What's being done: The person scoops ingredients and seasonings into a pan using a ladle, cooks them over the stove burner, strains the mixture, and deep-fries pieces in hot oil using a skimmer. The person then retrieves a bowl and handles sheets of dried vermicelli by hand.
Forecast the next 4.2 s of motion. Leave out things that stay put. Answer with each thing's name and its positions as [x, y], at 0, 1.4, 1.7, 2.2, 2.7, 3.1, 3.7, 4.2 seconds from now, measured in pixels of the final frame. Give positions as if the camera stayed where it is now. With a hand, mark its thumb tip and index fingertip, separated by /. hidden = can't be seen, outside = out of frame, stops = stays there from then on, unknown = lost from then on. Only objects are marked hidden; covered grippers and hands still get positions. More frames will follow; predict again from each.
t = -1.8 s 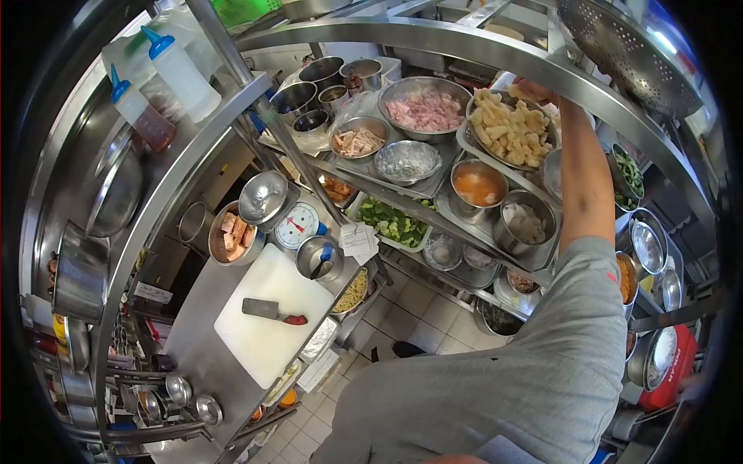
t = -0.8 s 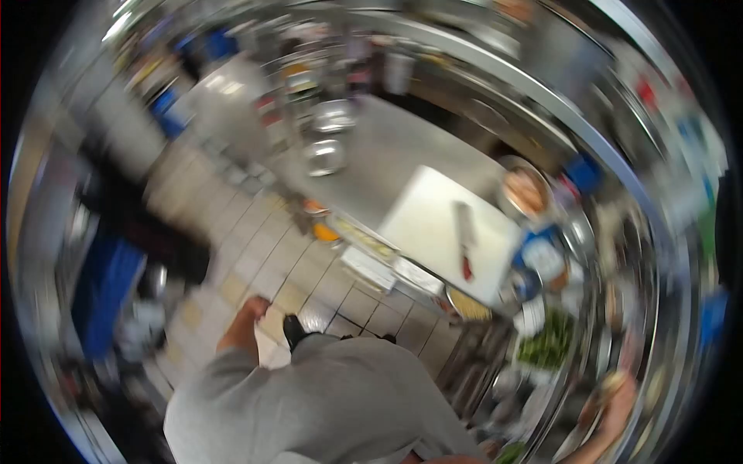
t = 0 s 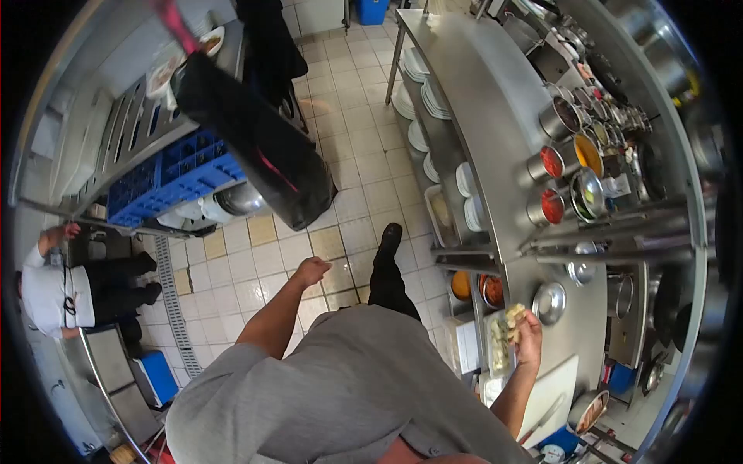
handful of pale fried food pieces: [514, 321] [458, 41] [450, 39] [430, 28] [428, 30] outside outside outside
white plate: hidden [399, 89] [399, 89] [400, 85] [400, 81] [369, 73] outside outside
left hand: [329, 265]/[324, 270] [403, 97]/[397, 96] [398, 89]/[396, 91] [399, 89]/[396, 91] [400, 85]/[399, 89] [358, 74]/[359, 75] outside outside
right hand: [519, 314]/[514, 311] [461, 40]/[459, 44] [453, 40]/[447, 44] [436, 24]/[431, 30] [431, 29]/[431, 32] outside outside outside

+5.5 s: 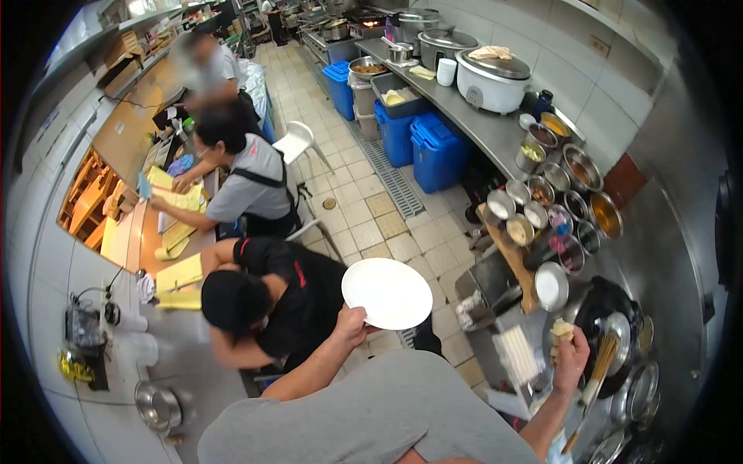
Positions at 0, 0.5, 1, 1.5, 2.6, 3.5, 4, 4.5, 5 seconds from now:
handful of pale fried food pieces: [561, 334] [411, 90] [402, 66] [328, 32] [307, 16] [353, 14] hidden hidden hidden
white plate: [387, 293] [349, 138] [326, 72] [295, 58] [223, 79] hidden hidden hidden [220, 70]
left hand: [370, 315]/[372, 292] [343, 154]/[338, 151] [320, 79]/[316, 82] [292, 64]/[288, 67] [227, 83]/[226, 87] [257, 54]/[256, 58] [255, 62]/[254, 64] [261, 46]/[261, 48] [252, 50]/[252, 52]
right hand: [557, 337]/[556, 329] [414, 92]/[412, 86] [400, 65]/[403, 65] [330, 31]/[330, 30] [308, 16]/[309, 15] [353, 12]/[356, 12] outside [303, 11]/[303, 14] [282, 15]/[280, 15]

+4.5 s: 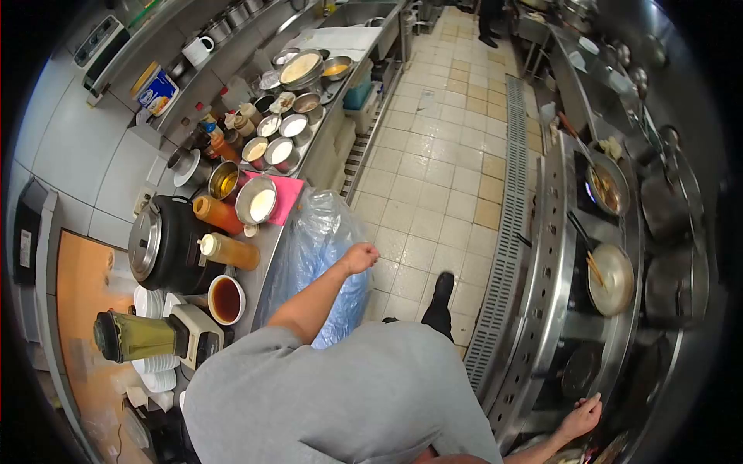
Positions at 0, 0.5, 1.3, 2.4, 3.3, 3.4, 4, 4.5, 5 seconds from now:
large sheet of dried vermicelli: hidden hidden hidden [360, 88] [360, 85] [365, 80] [383, 71] [402, 77] [414, 82]
translucent plastic vermicelli bin: [324, 166] [324, 166] hidden [362, 97] stops
left hand: [379, 256]/[376, 259] [361, 181]/[361, 187] [326, 116]/[327, 112] [353, 96]/[352, 102] [358, 91]/[358, 95] [366, 85]/[365, 87] [396, 77]/[390, 81] [429, 82]/[422, 88] [451, 87]/[440, 95]
right hand: [601, 392]/[586, 399] [557, 130]/[553, 116] [522, 128]/[525, 133] [371, 77]/[366, 79] [367, 78]/[363, 83] [377, 76]/[371, 84] [380, 70]/[384, 83] [371, 70]/[374, 81] [389, 71]/[387, 78]

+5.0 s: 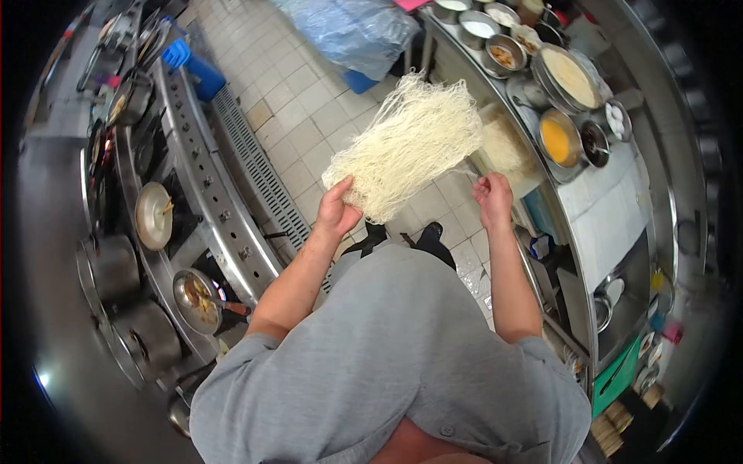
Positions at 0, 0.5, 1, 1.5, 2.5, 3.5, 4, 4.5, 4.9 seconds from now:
large sheet of dried vermicelli: [406, 145] [367, 185] [336, 287] [322, 335] [402, 259] [395, 276] [395, 269] [396, 261] [403, 253]
left hand: [349, 179]/[362, 165] [366, 236]/[356, 210] [336, 353]/[322, 321] [331, 399]/[310, 374] [421, 289]/[389, 271] [390, 299]/[371, 291] [389, 294]/[371, 286] [389, 288]/[370, 279] [395, 279]/[376, 270]
right hand: [488, 173]/[483, 171] [374, 163]/[378, 146] [396, 253]/[352, 234] [405, 279]/[359, 285] [406, 244]/[390, 245] [516, 146]/[512, 146] [511, 151]/[518, 146] [498, 162]/[491, 144] [496, 159]/[493, 143]

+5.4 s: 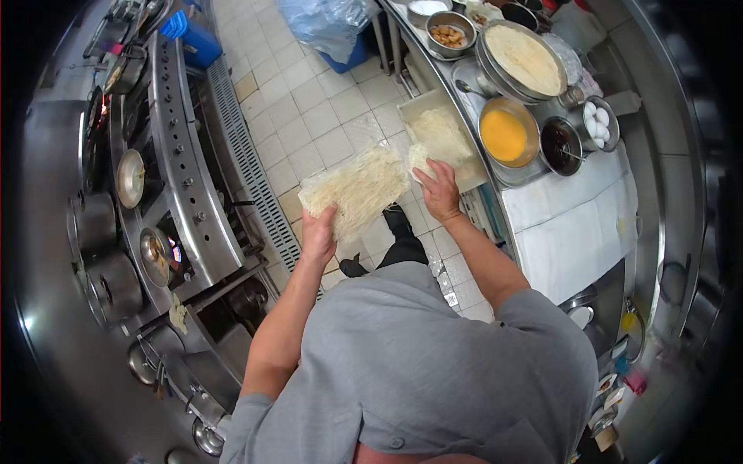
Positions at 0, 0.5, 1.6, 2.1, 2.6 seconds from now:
large sheet of dried vermicelli: [356, 191] [396, 166] [401, 168] [330, 197] [300, 215]
small clump of dried vermicelli: [419, 160] [433, 152] [383, 171] [299, 210] [272, 237]
left hand: [334, 206]/[326, 191] [393, 171]/[390, 160] [386, 177]/[376, 166] [310, 224]/[302, 212] [285, 247]/[279, 234]
right hand: [425, 184]/[415, 171] [433, 165]/[442, 158] [456, 157]/[449, 139] [448, 161]/[440, 143] [443, 160]/[438, 149]

